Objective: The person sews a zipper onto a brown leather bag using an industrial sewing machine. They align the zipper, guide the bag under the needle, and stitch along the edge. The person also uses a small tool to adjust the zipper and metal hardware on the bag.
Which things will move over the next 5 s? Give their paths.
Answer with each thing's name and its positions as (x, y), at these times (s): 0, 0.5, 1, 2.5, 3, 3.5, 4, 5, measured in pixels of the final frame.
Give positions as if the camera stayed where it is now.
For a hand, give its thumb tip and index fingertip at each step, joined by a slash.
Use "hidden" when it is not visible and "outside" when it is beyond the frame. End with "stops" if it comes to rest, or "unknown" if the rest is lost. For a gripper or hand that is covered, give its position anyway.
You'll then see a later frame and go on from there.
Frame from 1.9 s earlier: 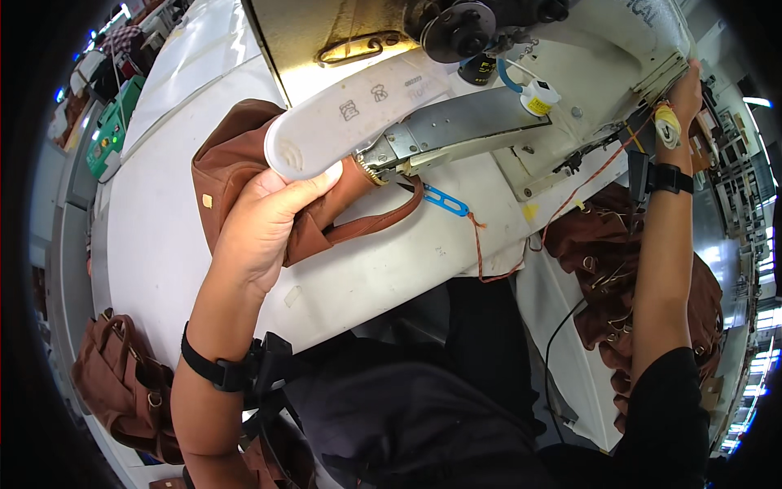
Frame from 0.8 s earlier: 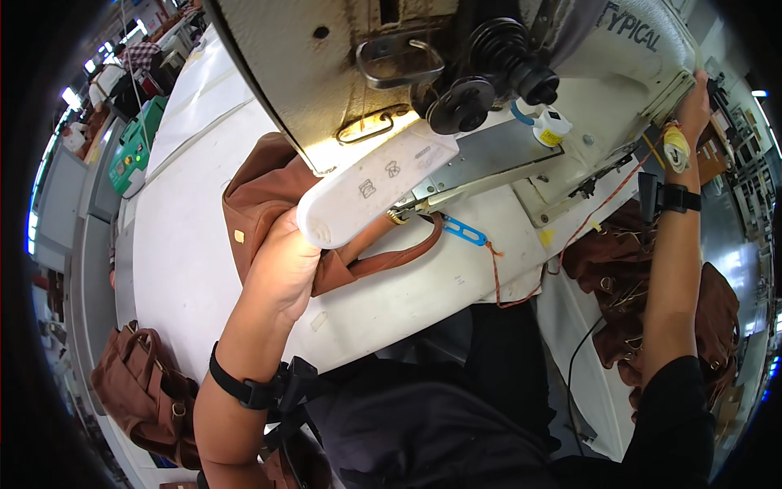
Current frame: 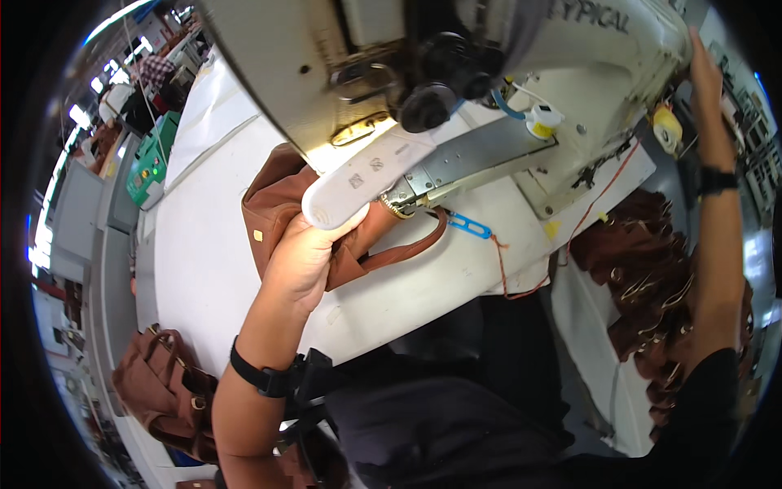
brown leather zippered handbag: (305, 216) (317, 207) (288, 209) (364, 324) (366, 324) (367, 329) (368, 328) (374, 332)
left hand: (352, 199)/(361, 196) (361, 201)/(366, 199) (231, 235)/(240, 215) (357, 216)/(359, 208) (354, 205)/(354, 201) (355, 204)/(358, 205) (350, 209)/(352, 211) (342, 200)/(351, 204)
right hand: (689, 28)/(677, 32) (687, 49)/(676, 50) (442, 242)/(426, 224) (385, 246)/(387, 266) (384, 247)/(383, 265) (388, 237)/(379, 239) (389, 235)/(380, 246) (393, 207)/(388, 235)

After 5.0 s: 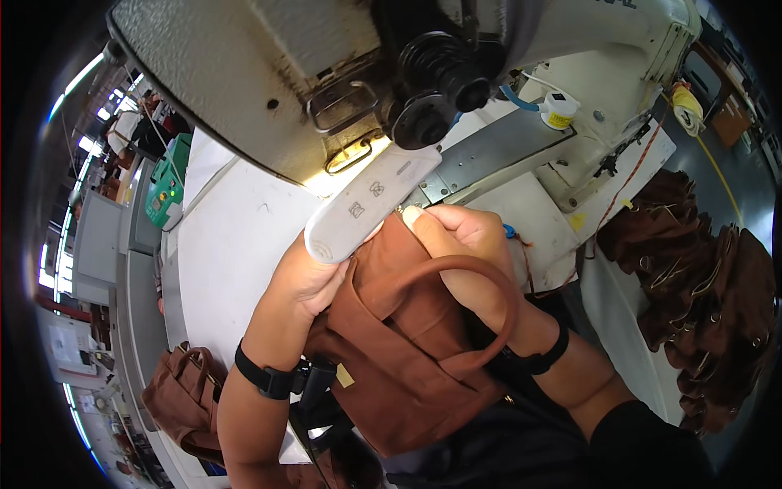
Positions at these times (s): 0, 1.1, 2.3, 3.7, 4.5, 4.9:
brown leather zippered handbag: (401, 342) (387, 336) (380, 312) (378, 328) (404, 313) (389, 301)
left hand: (359, 210)/(369, 214) (367, 223)/(366, 215) (381, 165)/(386, 155) (463, 412)/(457, 380) (438, 374)/(387, 303) (488, 393)/(407, 310)
right hand: (411, 216)/(408, 245) (434, 286)/(431, 298) (434, 247)/(436, 259) (456, 355)/(469, 369) (465, 353)/(445, 363) (470, 364)/(462, 387)

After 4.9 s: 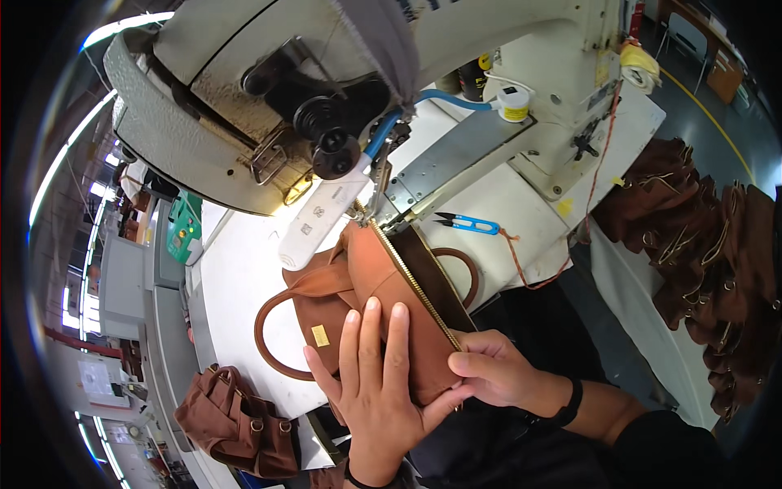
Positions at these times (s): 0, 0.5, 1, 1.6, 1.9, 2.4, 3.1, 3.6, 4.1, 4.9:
brown leather zippered handbag: (373, 306) (362, 297) (358, 290) (357, 284) (352, 279) (330, 266) (319, 250) (319, 266) (312, 266) (311, 267)
left hand: (477, 386)/(389, 313) (466, 378)/(381, 301) (454, 350)/(380, 281) (438, 329)/(367, 265) (422, 308)/(357, 249) (386, 271)/(346, 233) (401, 278)/(370, 239) (375, 273)/(372, 252) (368, 258)/(366, 243) (359, 247)/(357, 235)
right hand: (453, 359)/(448, 380) (442, 351)/(433, 371) (433, 326)/(428, 350) (420, 307)/(420, 331) (405, 282)/(406, 305) (380, 247)/(388, 276) (396, 241)/(391, 245) (389, 250)/(382, 260) (381, 239)/(376, 253) (393, 242)/(392, 242)

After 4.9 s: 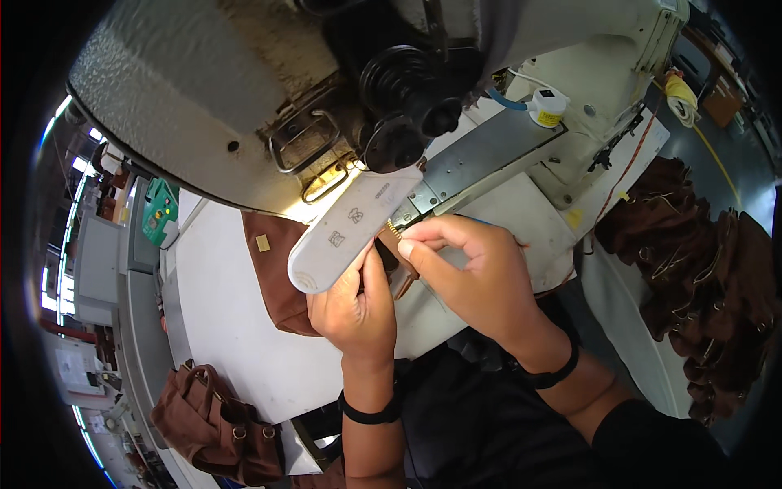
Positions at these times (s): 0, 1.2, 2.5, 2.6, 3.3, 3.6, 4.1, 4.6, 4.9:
brown leather zippered handbag: (312, 267) (310, 264) (337, 318) (350, 323) (403, 337) (405, 340) (400, 338) (411, 335) (409, 339)
left hand: (366, 245)/(368, 231) (364, 238)/(365, 222) (347, 226)/(318, 240) (348, 229)/(318, 247) (357, 230)/(361, 233) (352, 239)/(355, 236) (349, 229)/(360, 248) (385, 262)/(367, 261) (388, 270)/(367, 258)
right hand: (411, 243)/(408, 242) (405, 233)/(410, 226) (419, 195)/(422, 189) (418, 193)/(422, 187) (430, 238)/(422, 216) (435, 211)/(428, 202) (480, 201)/(473, 178) (417, 254)/(398, 254) (413, 269)/(388, 257)

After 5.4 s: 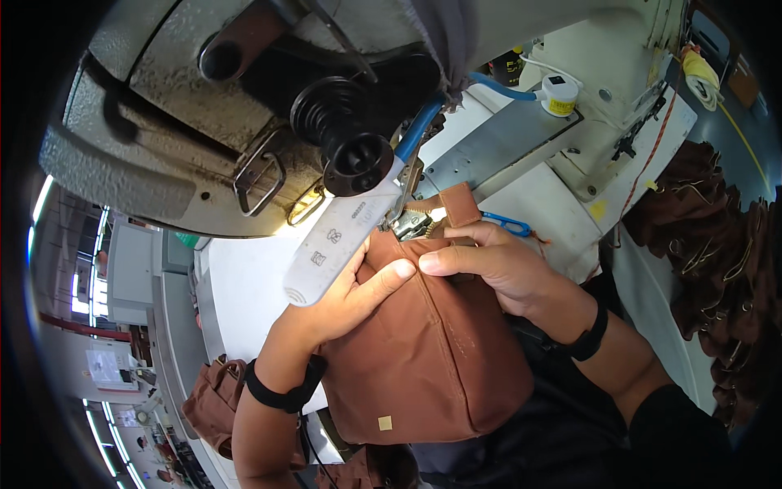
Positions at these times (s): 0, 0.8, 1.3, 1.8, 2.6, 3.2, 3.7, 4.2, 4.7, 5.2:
brown leather zippered handbag: (422, 340) (412, 332) (411, 330) (409, 331) (406, 325) (403, 325) (369, 290) (355, 264) (328, 274) (329, 272)
left hand: (403, 262)/(380, 261) (413, 247)/(385, 246) (409, 245)/(389, 232) (412, 244)/(397, 229) (414, 251)/(391, 219) (396, 250)/(392, 212) (365, 280)/(345, 227) (325, 296)/(319, 248) (386, 279)/(382, 249) (391, 279)/(388, 241)
right hand: (427, 260)/(408, 259) (421, 227)/(456, 239) (449, 211)/(429, 199) (429, 213)/(422, 191) (420, 211)/(430, 199) (415, 211)/(419, 190) (437, 269)/(431, 230) (411, 286)/(408, 272) (413, 291)/(409, 281) (427, 229)/(421, 260)

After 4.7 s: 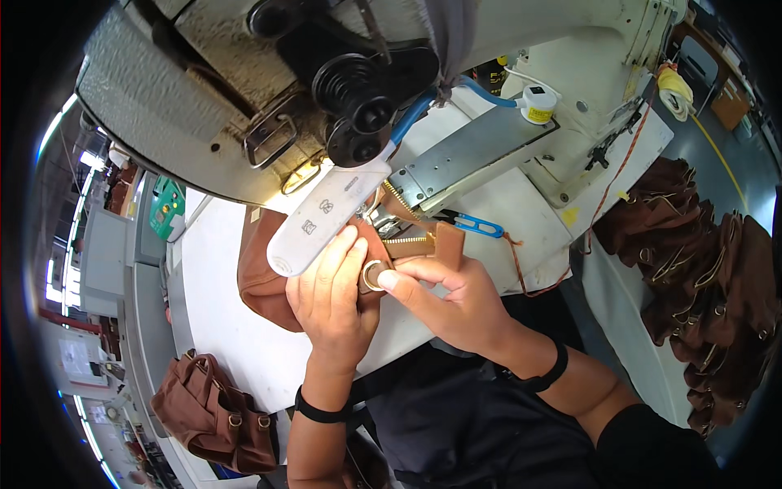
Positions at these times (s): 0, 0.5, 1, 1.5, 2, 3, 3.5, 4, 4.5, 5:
brown leather zippered handbag: (305, 263) (307, 262) (296, 260) (306, 259) (303, 243) (304, 254) (294, 260) (293, 259) (295, 262) (310, 261)
left hand: (362, 273)/(360, 241) (367, 272)/(366, 232) (372, 282)/(365, 236) (378, 279)/(373, 228) (388, 277)/(375, 244) (378, 274)/(372, 233) (367, 274)/(368, 236) (370, 274)/(371, 235) (370, 273)/(372, 236) (374, 278)/(364, 235)
right hand: (389, 282)/(384, 274) (405, 223)/(397, 254) (421, 238)/(423, 254) (444, 249)/(474, 260) unknown

